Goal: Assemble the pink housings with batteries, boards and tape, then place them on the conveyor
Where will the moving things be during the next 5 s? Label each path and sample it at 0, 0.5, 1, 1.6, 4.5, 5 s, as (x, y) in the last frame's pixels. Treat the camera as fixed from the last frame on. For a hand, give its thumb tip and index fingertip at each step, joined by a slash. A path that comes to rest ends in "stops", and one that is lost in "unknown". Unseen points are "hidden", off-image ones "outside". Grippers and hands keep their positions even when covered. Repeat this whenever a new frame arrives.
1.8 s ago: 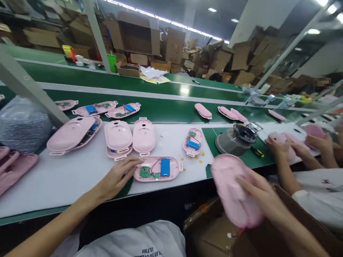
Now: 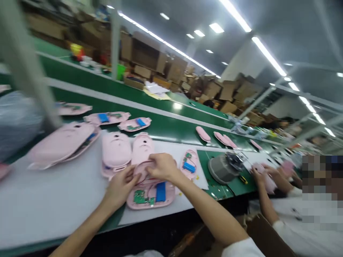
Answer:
pink lid with wires: (147, 171) (149, 171) (151, 170) (146, 174) (160, 160) (156, 159)
right hand: (148, 168)/(150, 164) (229, 152)/(223, 154) (221, 153)/(221, 155) (147, 170)/(149, 172) (158, 187)/(161, 184) (233, 155)/(227, 154)

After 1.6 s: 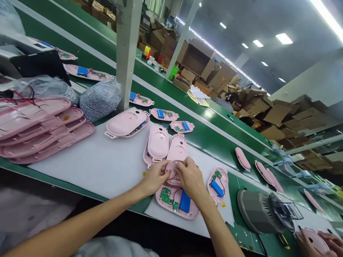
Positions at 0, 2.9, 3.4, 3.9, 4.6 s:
pink lid with wires: (176, 171) (183, 160) (180, 159) (178, 161) (191, 165)
left hand: (172, 171)/(175, 164) (190, 167)/(185, 160) (183, 163)/(182, 156) (177, 163)/(178, 157) (189, 168)/(188, 162)
right hand: (178, 168)/(179, 171) (185, 190)/(187, 188) (277, 193)/(267, 188) (268, 192)/(268, 192) (209, 178)/(205, 176)

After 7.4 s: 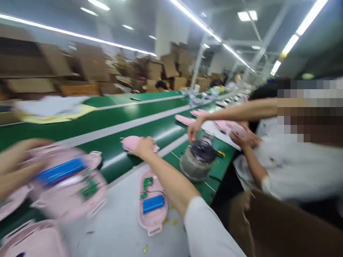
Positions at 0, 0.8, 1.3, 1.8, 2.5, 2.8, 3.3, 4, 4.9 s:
pink base with battery and board: (139, 148) (144, 163) stops
pink lid with wires: (137, 143) (143, 154) stops

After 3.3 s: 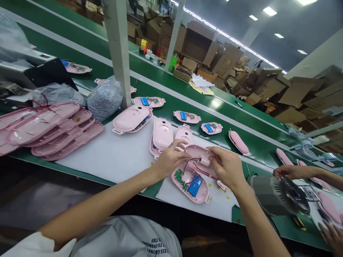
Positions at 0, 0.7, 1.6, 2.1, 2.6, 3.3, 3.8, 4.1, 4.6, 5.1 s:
pink lid with wires: (202, 161) (193, 165) (187, 167) (185, 163) (184, 160) (181, 165) (181, 166) (187, 166) (188, 165) (189, 163)
left hand: (190, 158)/(192, 158) (187, 162)/(183, 153) (184, 162)/(176, 156) unknown
right hand: (213, 158)/(203, 151) (192, 158)/(191, 156) (186, 161)/(186, 159) (279, 180)/(270, 181) (295, 197)/(293, 198) (184, 159)/(186, 162) (184, 160)/(186, 161) (187, 157)/(194, 155) (311, 206)/(292, 202) (285, 190)/(282, 192)

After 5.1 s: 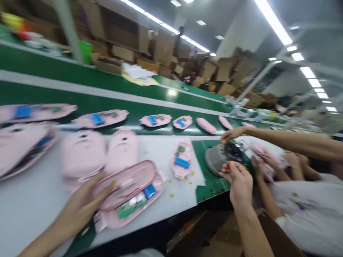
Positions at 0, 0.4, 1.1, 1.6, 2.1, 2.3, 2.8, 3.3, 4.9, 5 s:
pink base with battery and board: (133, 203) (133, 203) (133, 203) (133, 203) (133, 203) (133, 203) (133, 203) (123, 220) (182, 119) (182, 119)
pink lid with wires: (124, 189) (124, 187) (107, 197) (106, 198) (109, 196) (106, 198) (111, 196) (115, 212) (183, 115) (183, 115)
pink base with battery and board: (182, 122) (182, 122) (182, 122) (182, 122) (182, 122) (182, 122) (182, 122) (182, 122) (194, 124) (195, 124)
pink base with battery and board: (156, 120) (156, 120) (156, 120) (156, 120) (156, 120) (156, 120) (156, 120) (156, 120) (154, 153) (154, 156)
right hand: (227, 164)/(226, 165) (116, 204)/(115, 207) (108, 211)/(110, 214) (112, 210)/(106, 206) (114, 207)/(112, 200) (108, 213)/(106, 205) (112, 207)/(114, 202) (124, 231)/(126, 185) (196, 121)/(201, 124) (199, 121)/(203, 122)

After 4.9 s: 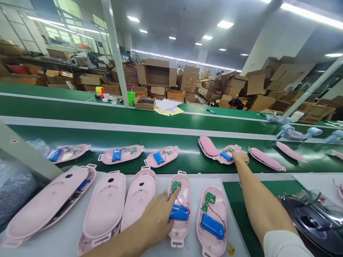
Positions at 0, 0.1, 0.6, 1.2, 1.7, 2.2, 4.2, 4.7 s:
pink base with battery and board: (229, 154) (230, 155) (208, 215) (177, 217) (173, 198) (173, 198) hidden hidden
pink base with battery and board: (180, 207) (179, 211) (178, 222) (169, 252) (169, 252) (169, 252) hidden hidden
pink base with battery and board: (162, 156) (162, 156) (162, 156) (174, 157) (177, 144) (240, 223) hidden hidden
left hand: (167, 219)/(178, 189) (171, 223)/(178, 192) (176, 236)/(177, 202) (166, 169)/(167, 164) (179, 147)/(178, 141) (231, 233)/(221, 211) unknown
right hand: (232, 152)/(238, 154) (236, 152)/(241, 153) (214, 203)/(209, 191) outside/(177, 221) (182, 222)/(191, 198) outside/(237, 221) unknown

